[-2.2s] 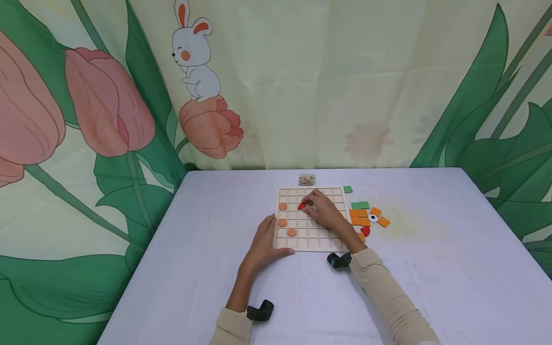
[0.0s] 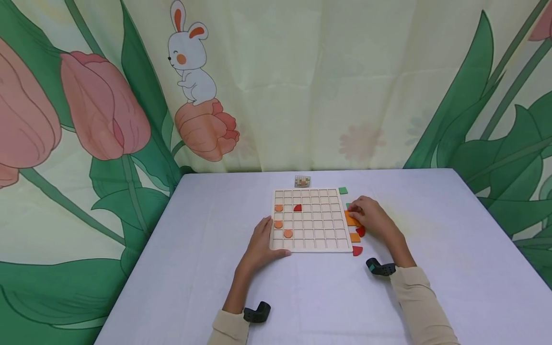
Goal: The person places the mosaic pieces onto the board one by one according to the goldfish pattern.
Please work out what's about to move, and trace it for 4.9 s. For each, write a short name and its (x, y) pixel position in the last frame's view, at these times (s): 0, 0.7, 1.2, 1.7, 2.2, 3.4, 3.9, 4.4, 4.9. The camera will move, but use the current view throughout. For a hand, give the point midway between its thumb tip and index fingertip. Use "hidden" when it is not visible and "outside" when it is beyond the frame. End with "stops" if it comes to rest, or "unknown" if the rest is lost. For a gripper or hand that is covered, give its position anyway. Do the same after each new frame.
orange square mosaic piece: (348, 215) (348, 214) (349, 213) (346, 210) (332, 211) (300, 216) stops
right hand: (352, 215) (351, 215) (352, 215) (349, 212) (334, 212) (302, 218) stops

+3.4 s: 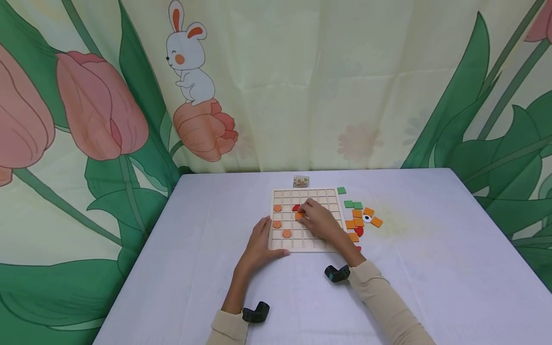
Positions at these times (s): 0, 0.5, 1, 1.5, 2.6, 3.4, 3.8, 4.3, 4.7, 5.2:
right hand: (301, 218) (298, 217) (298, 217) (299, 217) (330, 211) (371, 217) (371, 220) (372, 217) stops

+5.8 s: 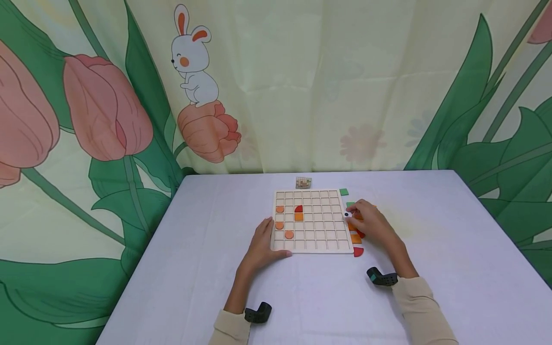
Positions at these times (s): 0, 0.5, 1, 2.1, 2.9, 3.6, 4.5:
white round eye mosaic piece: (348, 215) (323, 222) (304, 224) (299, 225) stops
right hand: (350, 216) (324, 224) (305, 226) (300, 227) (301, 226) (319, 223) (361, 225)

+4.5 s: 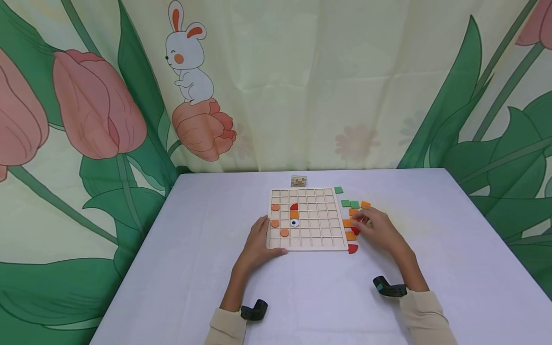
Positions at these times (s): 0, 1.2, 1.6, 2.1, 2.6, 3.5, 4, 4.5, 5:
red quarter-circle mosaic piece: (356, 230) (358, 228) (357, 229) (358, 228) (358, 227) (329, 227) (306, 230) (295, 232) (295, 231)
right hand: (356, 223) (363, 232) (360, 231) (363, 231) (363, 231) (334, 229) (310, 233) (300, 235) (299, 234)

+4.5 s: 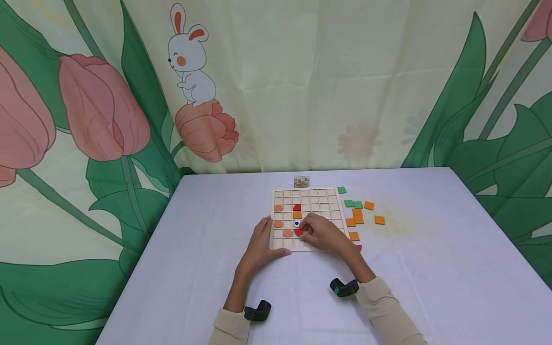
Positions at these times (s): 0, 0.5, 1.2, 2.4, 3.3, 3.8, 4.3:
right hand: (303, 235) (302, 234) (303, 234) (305, 232) (338, 220) (354, 221) (353, 223)

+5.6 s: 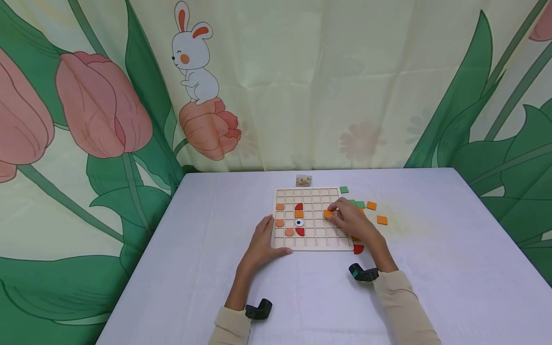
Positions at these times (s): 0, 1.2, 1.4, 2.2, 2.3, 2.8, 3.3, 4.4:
orange square mosaic piece: (329, 214) (309, 213) stops
right hand: (332, 215) (311, 215) (312, 215) (312, 216) (313, 216) (325, 215) (347, 215) (366, 220)

